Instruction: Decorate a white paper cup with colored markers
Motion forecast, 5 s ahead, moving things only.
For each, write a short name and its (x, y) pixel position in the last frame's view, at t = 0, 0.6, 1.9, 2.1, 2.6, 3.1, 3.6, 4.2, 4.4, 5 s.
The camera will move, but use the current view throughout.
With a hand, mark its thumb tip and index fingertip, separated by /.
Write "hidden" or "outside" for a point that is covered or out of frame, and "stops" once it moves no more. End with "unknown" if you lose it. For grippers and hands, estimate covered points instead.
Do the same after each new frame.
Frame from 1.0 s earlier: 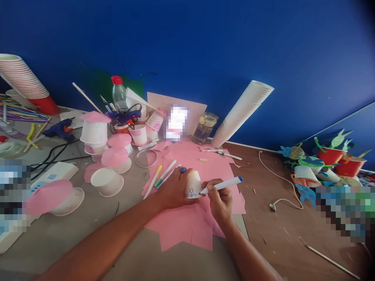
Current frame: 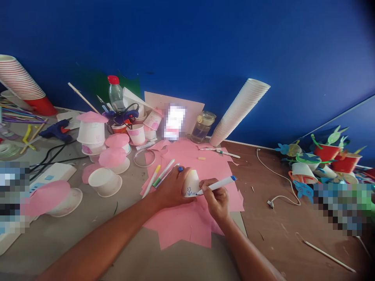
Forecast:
white paper cup with blue drawings: (191, 183) (191, 183) (191, 183) (191, 183) (191, 183) (191, 182) (188, 175) (191, 176) (191, 177) (188, 178)
white marker with blue end: (216, 186) (218, 186) (218, 185) (217, 185) (218, 186) (231, 185) (214, 189) (206, 191) (204, 192) (200, 193)
blue marker cap: (180, 169) (180, 169) (179, 169) (179, 169) (179, 169) (177, 167) (171, 163) (174, 165) stops
left hand: (192, 198)/(192, 172) (192, 197)/(192, 172) (193, 196)/(193, 172) (195, 196)/(193, 172) (194, 195)/(192, 171) (193, 195)/(192, 169) (193, 187)/(184, 161) stops
right hand: (204, 185)/(202, 190) (205, 185)/(204, 191) (206, 185)/(204, 191) (205, 185)/(204, 190) (205, 186)/(204, 191) (219, 179)/(212, 176) (203, 187)/(206, 174) (203, 187)/(197, 178) (200, 187)/(194, 178) (198, 190)/(189, 181)

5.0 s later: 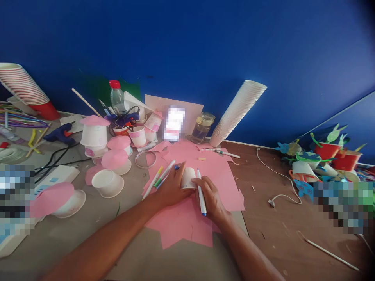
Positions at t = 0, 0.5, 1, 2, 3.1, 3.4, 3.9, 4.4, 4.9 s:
white marker with blue end: (201, 193) (209, 191) (218, 185) (218, 187) stops
left hand: (195, 189)/(185, 161) (193, 189)/(187, 162) (192, 187)/(189, 163) (195, 203)/(191, 164) stops
right hand: (198, 190)/(190, 181) (202, 188)/(201, 175) (208, 186)/(202, 186) (207, 185)/(203, 185) stops

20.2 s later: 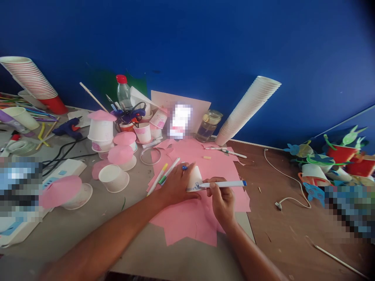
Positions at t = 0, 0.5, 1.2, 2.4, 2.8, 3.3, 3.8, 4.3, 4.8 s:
left hand: (202, 200)/(195, 163) (199, 194)/(193, 161) (198, 188)/(192, 160) stops
right hand: (212, 182)/(208, 185) (216, 181)/(209, 181) (208, 183)/(208, 174) (215, 180)/(209, 189) (213, 181)/(208, 190) (211, 181)/(207, 190) (212, 181)/(208, 190) (214, 180)/(210, 190) (216, 178)/(212, 188)

